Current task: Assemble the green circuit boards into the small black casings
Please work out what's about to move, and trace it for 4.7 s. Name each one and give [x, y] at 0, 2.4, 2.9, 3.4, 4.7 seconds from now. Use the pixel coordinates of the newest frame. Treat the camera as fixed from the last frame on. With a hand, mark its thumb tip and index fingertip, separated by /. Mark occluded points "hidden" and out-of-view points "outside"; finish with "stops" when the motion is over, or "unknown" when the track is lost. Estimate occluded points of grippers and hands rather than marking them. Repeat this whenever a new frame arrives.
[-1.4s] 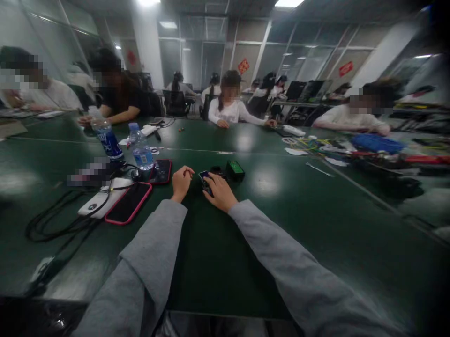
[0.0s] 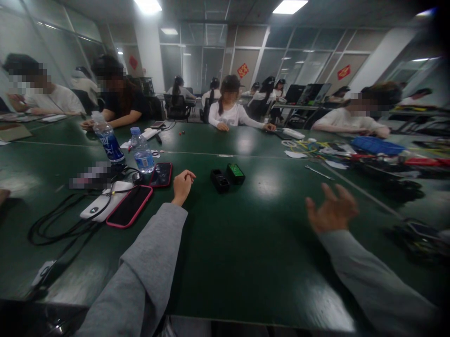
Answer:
small black casing: [220, 181] hidden hidden [346, 216] [206, 185]
left hand: [188, 175]/[194, 178] [189, 177]/[196, 179] [189, 176]/[196, 179] [189, 177]/[196, 180] [200, 174]/[200, 175]

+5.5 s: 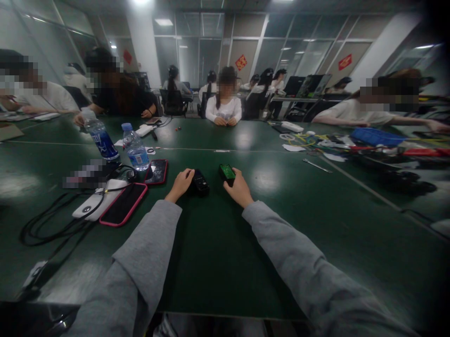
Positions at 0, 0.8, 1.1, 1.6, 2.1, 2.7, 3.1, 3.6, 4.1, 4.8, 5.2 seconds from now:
small black casing: [227, 175] [224, 174] [223, 174] [213, 178] stops
right hand: [225, 182]/[232, 168] [225, 181]/[229, 169] [228, 183]/[226, 167] [216, 186]/[213, 175] [223, 179]/[222, 173] [223, 179]/[223, 173] [223, 179]/[222, 174] [220, 181]/[222, 174] [219, 182]/[221, 179] [218, 183]/[220, 170] [214, 189]/[213, 174]

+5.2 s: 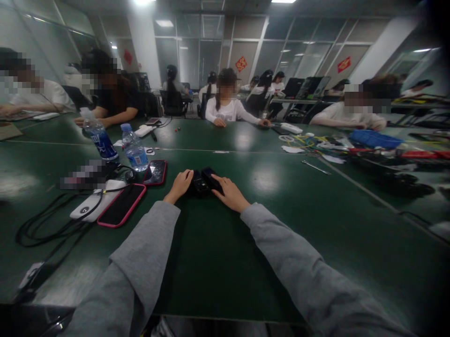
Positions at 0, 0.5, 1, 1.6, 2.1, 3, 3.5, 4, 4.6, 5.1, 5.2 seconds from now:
green circuit board with small screen: hidden hidden hidden hidden hidden hidden hidden [203, 190] [202, 187] [198, 181] [198, 180]
small black casing: [199, 183] [199, 183] [199, 183] [199, 183] [199, 183] [199, 183] [199, 183] [205, 175] [211, 177] stops
small black casing: [212, 180] [212, 179] [212, 180] [213, 181] [230, 174] [240, 174] stops
green circuit board with small screen: hidden hidden hidden hidden [214, 178] [218, 175] [225, 172] stops
left hand: [192, 171]/[194, 175] [192, 171]/[194, 175] [192, 171]/[194, 175] [192, 171]/[194, 175] [192, 171]/[194, 175] [192, 171]/[194, 175] [193, 171]/[194, 175] [185, 165]/[195, 170] [200, 175]/[198, 174] stops
right hand: [213, 190]/[212, 175] [214, 191]/[212, 175] [213, 191]/[212, 175] [215, 189]/[214, 174] [231, 179]/[235, 169] [221, 184]/[217, 173] [210, 183]/[215, 168] [211, 181]/[214, 167] [214, 182]/[216, 176] [211, 184]/[214, 177] [210, 185]/[213, 177]

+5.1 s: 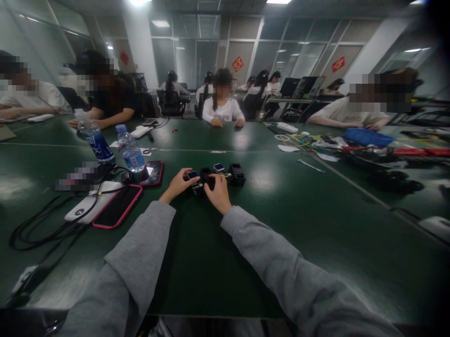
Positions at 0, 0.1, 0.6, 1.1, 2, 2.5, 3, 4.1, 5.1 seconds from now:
small black casing: [237, 174] [237, 174] [237, 174] [237, 174] [237, 174] [237, 174] [237, 174] [223, 178] [222, 178]
green circuit board with small screen: [221, 171] [221, 171] [221, 171] [221, 171] [219, 167] [217, 173] [212, 175] stops
left hand: [197, 178]/[192, 170] [196, 178]/[191, 170] [194, 174]/[193, 168] [197, 176]/[195, 168] [198, 168]/[201, 169] [196, 166]/[201, 169] [197, 165]/[201, 169] [195, 164]/[200, 167] [204, 191]/[197, 166]
right hand: [207, 184]/[210, 177] [206, 185]/[209, 176] [203, 184]/[204, 178] [205, 184]/[203, 177] [215, 178]/[214, 171] [215, 181]/[214, 177] [219, 179]/[217, 171] [224, 178]/[227, 171] [227, 179]/[223, 173]

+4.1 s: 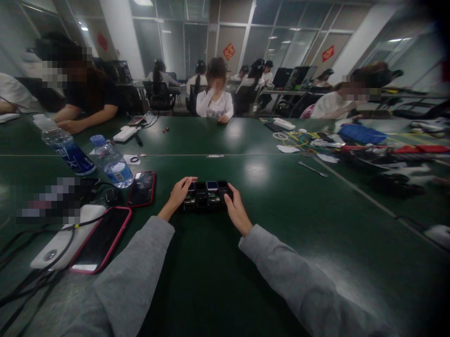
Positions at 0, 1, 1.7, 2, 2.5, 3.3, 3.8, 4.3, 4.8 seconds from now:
small black casing: [224, 194] [224, 196] [224, 197] [225, 197] [223, 198] [224, 197] [230, 196] [228, 195] [236, 195]
left hand: [191, 177]/[197, 178] [205, 212]/[194, 181] [204, 211]/[199, 185] [204, 212]/[200, 187] [182, 188]/[183, 179] stops
right hand: [226, 194]/[229, 183] [230, 197]/[224, 187] [228, 200]/[222, 190] [227, 200]/[221, 189] [215, 212]/[213, 195] [221, 207]/[220, 191] [235, 195]/[236, 185] [235, 194]/[234, 186] [231, 195]/[243, 183]

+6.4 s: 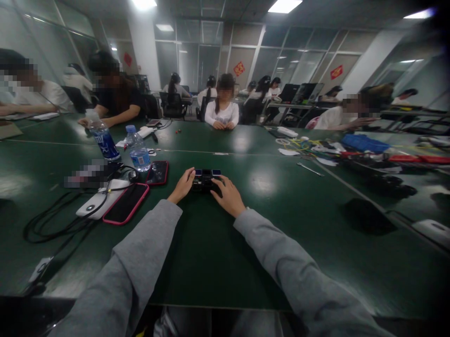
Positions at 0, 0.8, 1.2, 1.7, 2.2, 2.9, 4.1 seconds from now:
green circuit board with small screen: [217, 177] [224, 178] [223, 178] [231, 177] [229, 176] [230, 180] [373, 206]
right hand: [213, 192]/[212, 181] [226, 184]/[227, 181] [230, 184]/[230, 179] [236, 185]/[236, 176] [233, 182]/[233, 171] [229, 185]/[232, 174] [369, 203]/[384, 202]

